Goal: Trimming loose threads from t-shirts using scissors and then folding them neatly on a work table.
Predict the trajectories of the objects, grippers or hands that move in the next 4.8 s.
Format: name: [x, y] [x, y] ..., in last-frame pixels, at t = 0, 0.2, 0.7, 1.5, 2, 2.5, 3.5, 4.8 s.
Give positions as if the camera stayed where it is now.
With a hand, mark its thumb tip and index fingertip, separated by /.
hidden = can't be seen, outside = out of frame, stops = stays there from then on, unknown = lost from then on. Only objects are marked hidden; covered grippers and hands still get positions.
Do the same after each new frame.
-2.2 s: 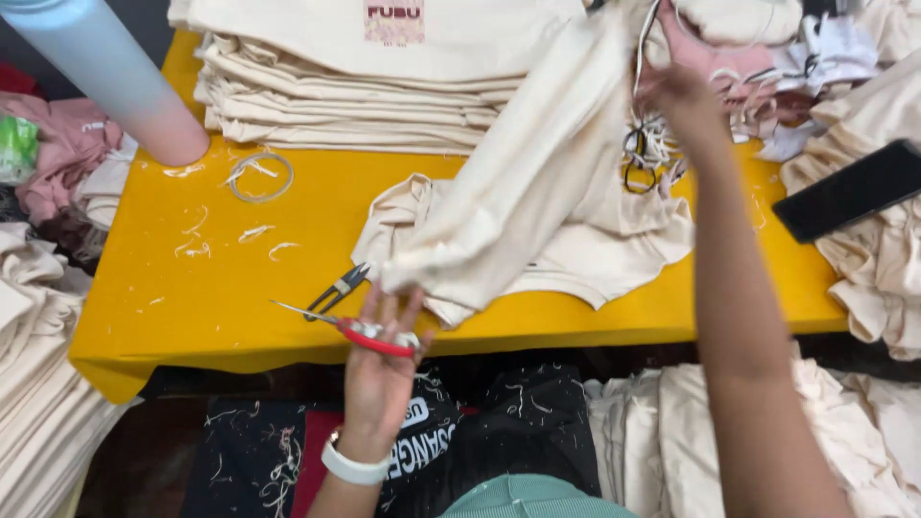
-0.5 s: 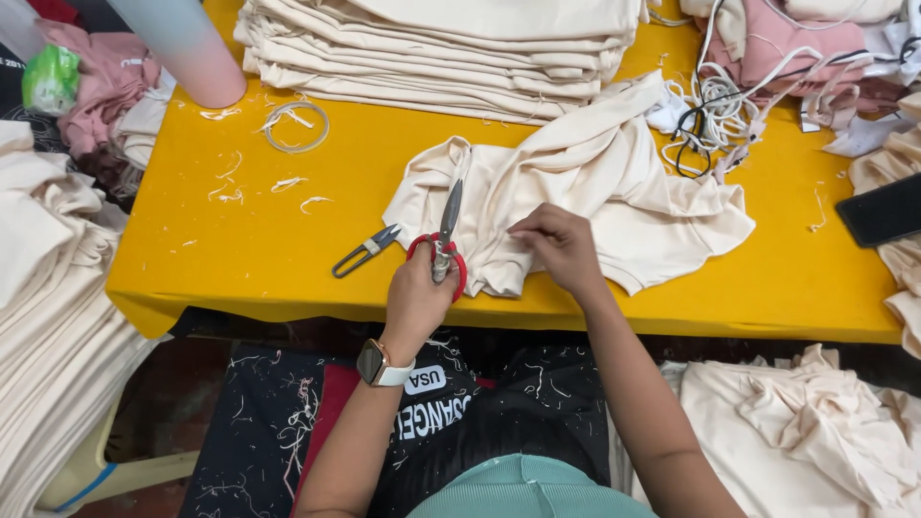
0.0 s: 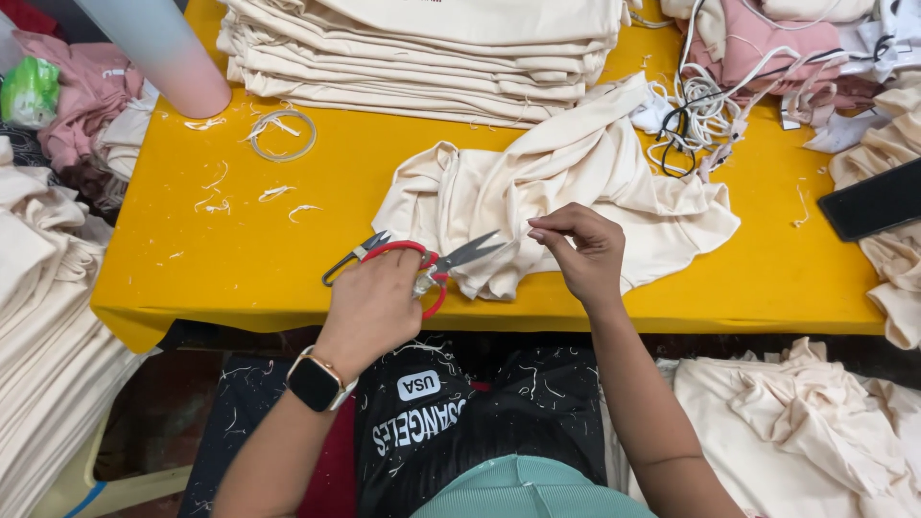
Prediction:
red-handled scissors: [437, 268] [449, 264] [446, 246] [449, 248] [440, 260] [426, 278] [454, 309] [499, 259]
left hand: [405, 299]/[414, 270] [407, 290]/[421, 262] [400, 273]/[412, 249] [413, 277]/[419, 249] [466, 288]/[453, 276] [474, 304]/[452, 296] [505, 328]/[481, 326] [527, 287]/[511, 276]
right hand: [531, 229]/[533, 222] [526, 231]/[527, 224] [564, 217]/[562, 213] [563, 222]/[554, 230] [530, 250]/[536, 251] [515, 275]/[529, 263] [527, 311]/[537, 270] [526, 310]/[542, 269]

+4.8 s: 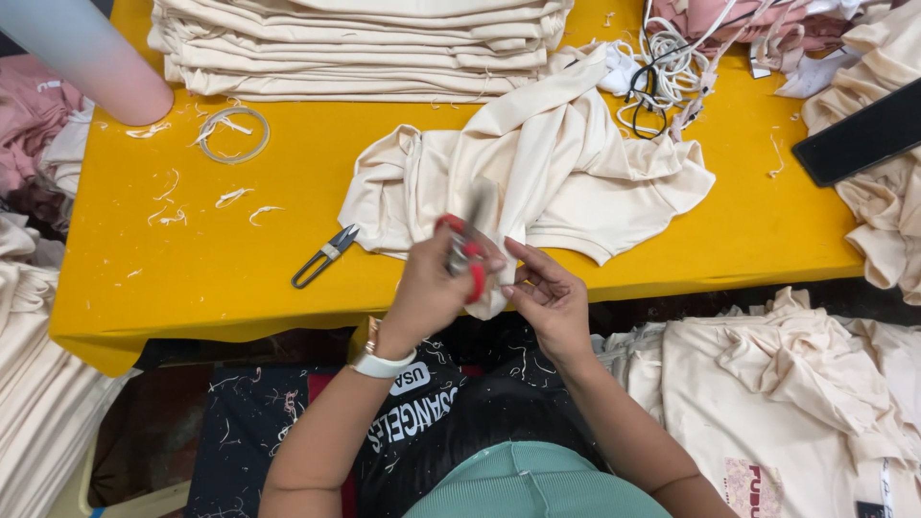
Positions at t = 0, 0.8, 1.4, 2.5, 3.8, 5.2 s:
red-handled scissors: [465, 242] [430, 284] [455, 284] [446, 242] [486, 302] [492, 295]
left hand: [497, 267]/[478, 258] [395, 307]/[406, 284] [419, 313]/[432, 286] [484, 258]/[469, 246] [475, 338]/[474, 315] [482, 333]/[485, 311]
right hand: [501, 291]/[514, 247] [511, 283]/[534, 225] [511, 284]/[534, 232] [551, 191]/[567, 165] [523, 278]/[550, 222] [519, 272]/[541, 223]

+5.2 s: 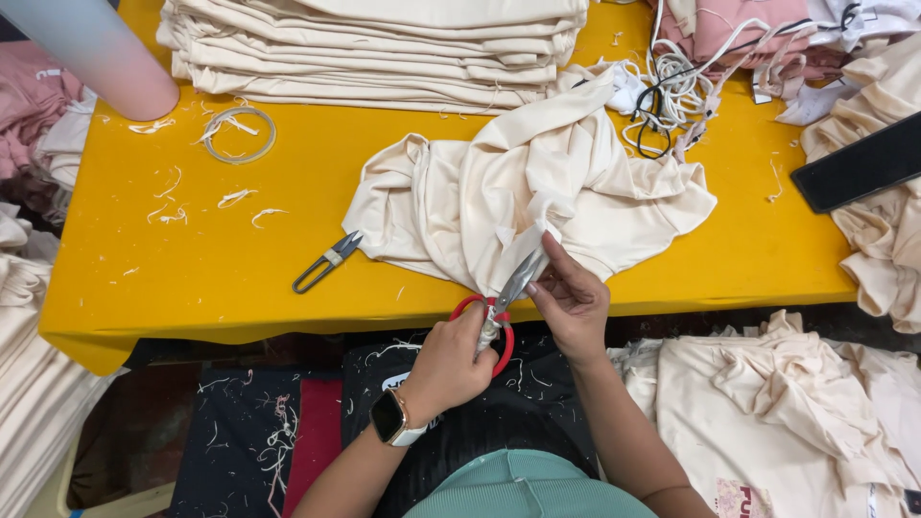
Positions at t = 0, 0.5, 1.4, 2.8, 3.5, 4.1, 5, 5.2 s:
red-handled scissors: [497, 309] [492, 314] [477, 315] [448, 287] [472, 328] [486, 316] [499, 310] [496, 311]
left hand: [485, 348]/[489, 325] [480, 351]/[483, 324] [469, 353]/[471, 330] [493, 315]/[470, 300] [458, 364]/[458, 342] [473, 355]/[477, 324] [483, 352]/[487, 326] [481, 352]/[485, 335]
right hand: [525, 287]/[549, 240] [526, 285]/[548, 242] [525, 282]/[553, 232] [517, 301]/[525, 241] [520, 290]/[546, 234] [522, 291]/[553, 233] [530, 290]/[556, 241] [534, 286]/[557, 244]

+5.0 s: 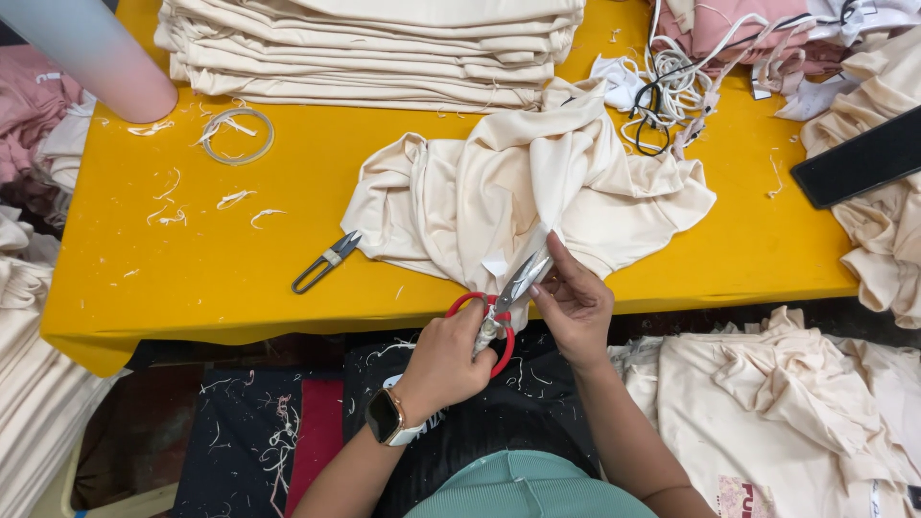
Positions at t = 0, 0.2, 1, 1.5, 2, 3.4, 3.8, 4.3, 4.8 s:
red-handled scissors: [498, 309] [496, 311] [504, 307] [497, 312] [501, 310] [449, 320] [456, 346] [477, 325] [493, 316]
cream t-shirt: [530, 187] [530, 187] [532, 187] [530, 190] [530, 190] [529, 201] stops
left hand: [483, 352]/[487, 325] [481, 352]/[484, 334] [489, 351]/[494, 328] [482, 354]/[485, 325] [485, 351]/[490, 318] [483, 340]/[470, 327] [481, 372]/[475, 362] [464, 356]/[462, 335] [483, 350]/[481, 326]
right hand: [529, 289]/[555, 241] [533, 285]/[556, 243] [532, 288]/[559, 241] [537, 283]/[565, 238] [534, 286]/[564, 237] [537, 277]/[554, 216] [526, 283]/[551, 221] [527, 287]/[553, 231] [529, 290]/[556, 234]

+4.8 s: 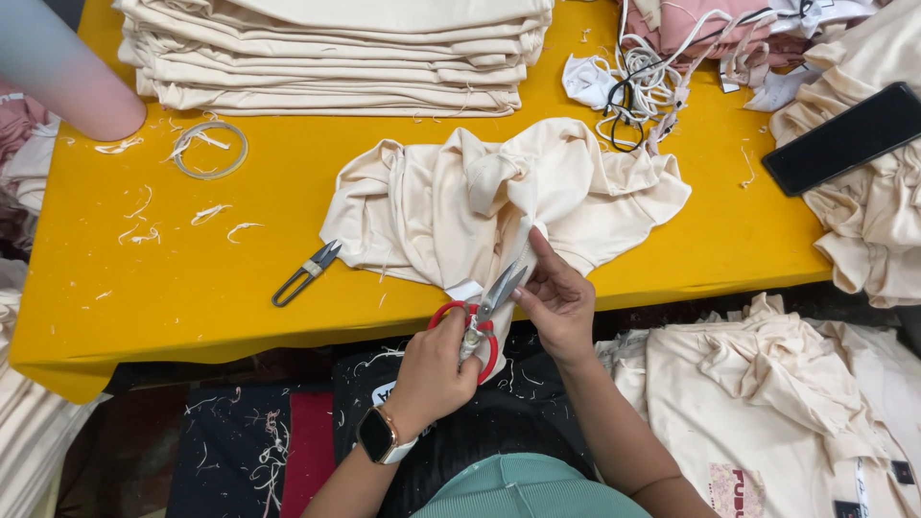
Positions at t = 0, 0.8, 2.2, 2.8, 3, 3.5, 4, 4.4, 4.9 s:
red-handled scissors: [479, 318] [490, 312] [490, 313] [493, 312] [493, 312] [494, 306] [501, 303] [493, 309] [501, 302]
left hand: [471, 353]/[468, 329] [476, 351]/[481, 316] [477, 352]/[482, 317] [480, 355]/[487, 322] [482, 355]/[485, 322] [482, 350]/[490, 319] [487, 348]/[491, 311] [482, 350]/[488, 325] [490, 345]/[493, 312]
right hand: [512, 291]/[536, 234] [521, 287]/[545, 237] [529, 277]/[550, 234] [531, 277]/[549, 240] [527, 280]/[550, 232] [533, 275]/[550, 234] [529, 278]/[554, 227] [534, 275]/[550, 237] [527, 280]/[552, 227]

